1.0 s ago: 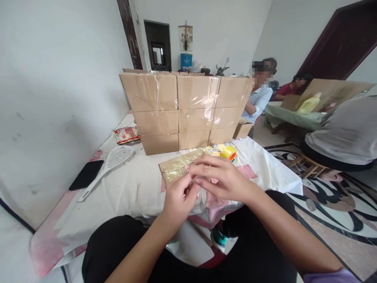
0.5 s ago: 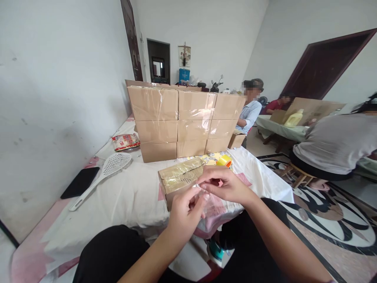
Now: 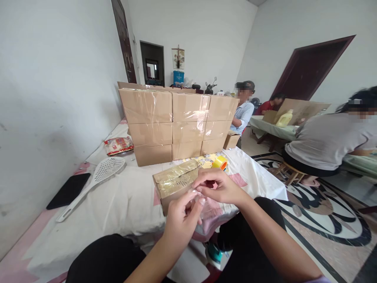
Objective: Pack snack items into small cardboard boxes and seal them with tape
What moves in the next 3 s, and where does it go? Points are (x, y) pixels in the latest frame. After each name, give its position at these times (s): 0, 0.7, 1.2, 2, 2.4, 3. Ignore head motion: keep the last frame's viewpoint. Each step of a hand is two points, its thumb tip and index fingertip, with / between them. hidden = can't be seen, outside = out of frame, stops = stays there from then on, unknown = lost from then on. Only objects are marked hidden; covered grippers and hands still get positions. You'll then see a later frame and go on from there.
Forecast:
strip of clear tape: (197, 197) (201, 201) (207, 199) (196, 177) (195, 178) (191, 175)
left hand: (203, 199)/(204, 202) (200, 198)/(201, 195) (208, 200)/(210, 193) (196, 191)/(198, 193) (198, 193)/(194, 208) (198, 199)/(197, 184)
right hand: (197, 189)/(194, 190) (201, 190)/(202, 193) (213, 199)/(210, 201) (192, 169)/(194, 169) (189, 167)/(191, 169) (189, 169)/(190, 169)

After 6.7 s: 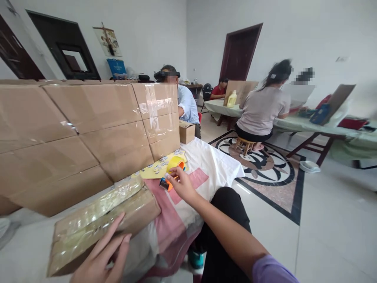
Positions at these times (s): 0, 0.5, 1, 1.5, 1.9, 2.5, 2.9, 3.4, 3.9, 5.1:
small taped cardboard box: (103, 224) (103, 224) (103, 224) (107, 220) (113, 216) (110, 219) (111, 219) (109, 221) (110, 221) (101, 230)
small white and blue sticker: (167, 176) (157, 188) (157, 186) (153, 188) (150, 190) (146, 192) (148, 191) (148, 191) (148, 192) hidden
right hand: (167, 177)/(168, 174) (157, 190)/(157, 192) (159, 187)/(154, 189) (157, 190)/(150, 190) (153, 191)/(146, 192) (153, 196)/(141, 196) (156, 196)/(145, 193) (156, 200)/(146, 194) (156, 198)/(150, 183) (155, 203)/(144, 194)

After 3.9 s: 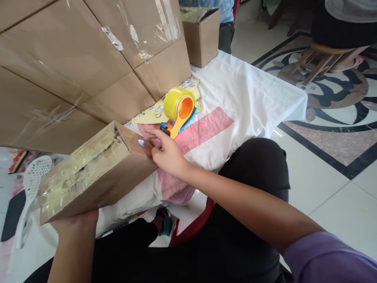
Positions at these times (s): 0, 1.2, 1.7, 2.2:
small taped cardboard box: (99, 173) (106, 175) (107, 172) (108, 170)
left hand: (52, 182)/(72, 174) (64, 189)/(63, 178) unknown
right hand: (154, 150)/(142, 131) (151, 156)/(132, 147) (146, 159)/(134, 151) (141, 149)/(139, 146)

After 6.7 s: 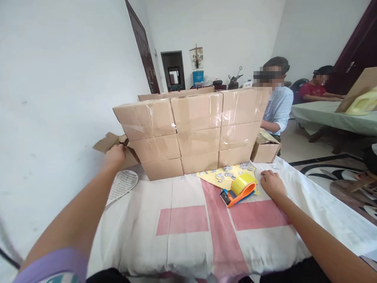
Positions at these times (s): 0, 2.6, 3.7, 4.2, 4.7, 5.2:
small cardboard box with loose flaps: (120, 151) (151, 222) stops
colorful snack bag: hidden (94, 180) (153, 191) (156, 195) (164, 189) (159, 198)
left hand: (127, 148)/(124, 148) (57, 195)/(55, 191) (127, 198)/(111, 191) unknown
right hand: (264, 177)/(261, 175) (263, 179)/(262, 179) (235, 178)/(232, 169) (164, 195)/(170, 179) unknown

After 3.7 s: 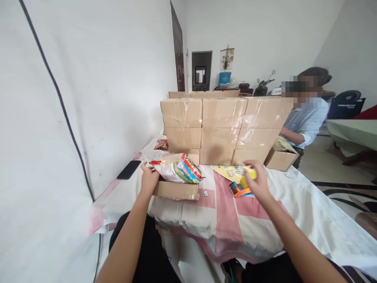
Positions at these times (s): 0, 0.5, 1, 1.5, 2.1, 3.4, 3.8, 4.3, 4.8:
small cardboard box with loose flaps: (178, 184) (178, 184) (178, 184) (178, 184) (178, 184) (203, 192) (204, 193) (204, 193) (207, 193)
colorful snack bag: (177, 169) (182, 169) (185, 170) (182, 173) (187, 176) hidden hidden hidden hidden
orange tape dispenser with yellow roll: (244, 182) (244, 182) (244, 182) (244, 182) (244, 182) (244, 182) (244, 182) (250, 184) (250, 189)
right hand: (246, 170)/(244, 163) (189, 169)/(193, 160) unknown

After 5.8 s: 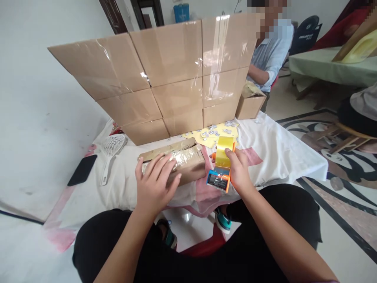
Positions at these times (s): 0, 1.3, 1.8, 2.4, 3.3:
orange tape dispenser with yellow roll: (223, 162) (213, 175) stops
left hand: (179, 176)/(179, 162) (210, 200)/(209, 189) (209, 201)/(210, 200) (205, 198)/(205, 196) (209, 194)/(210, 190)
right hand: (225, 148)/(220, 153) (213, 155)/(209, 165) (213, 154)/(208, 166) (213, 155)/(209, 167) (217, 158)/(218, 174)

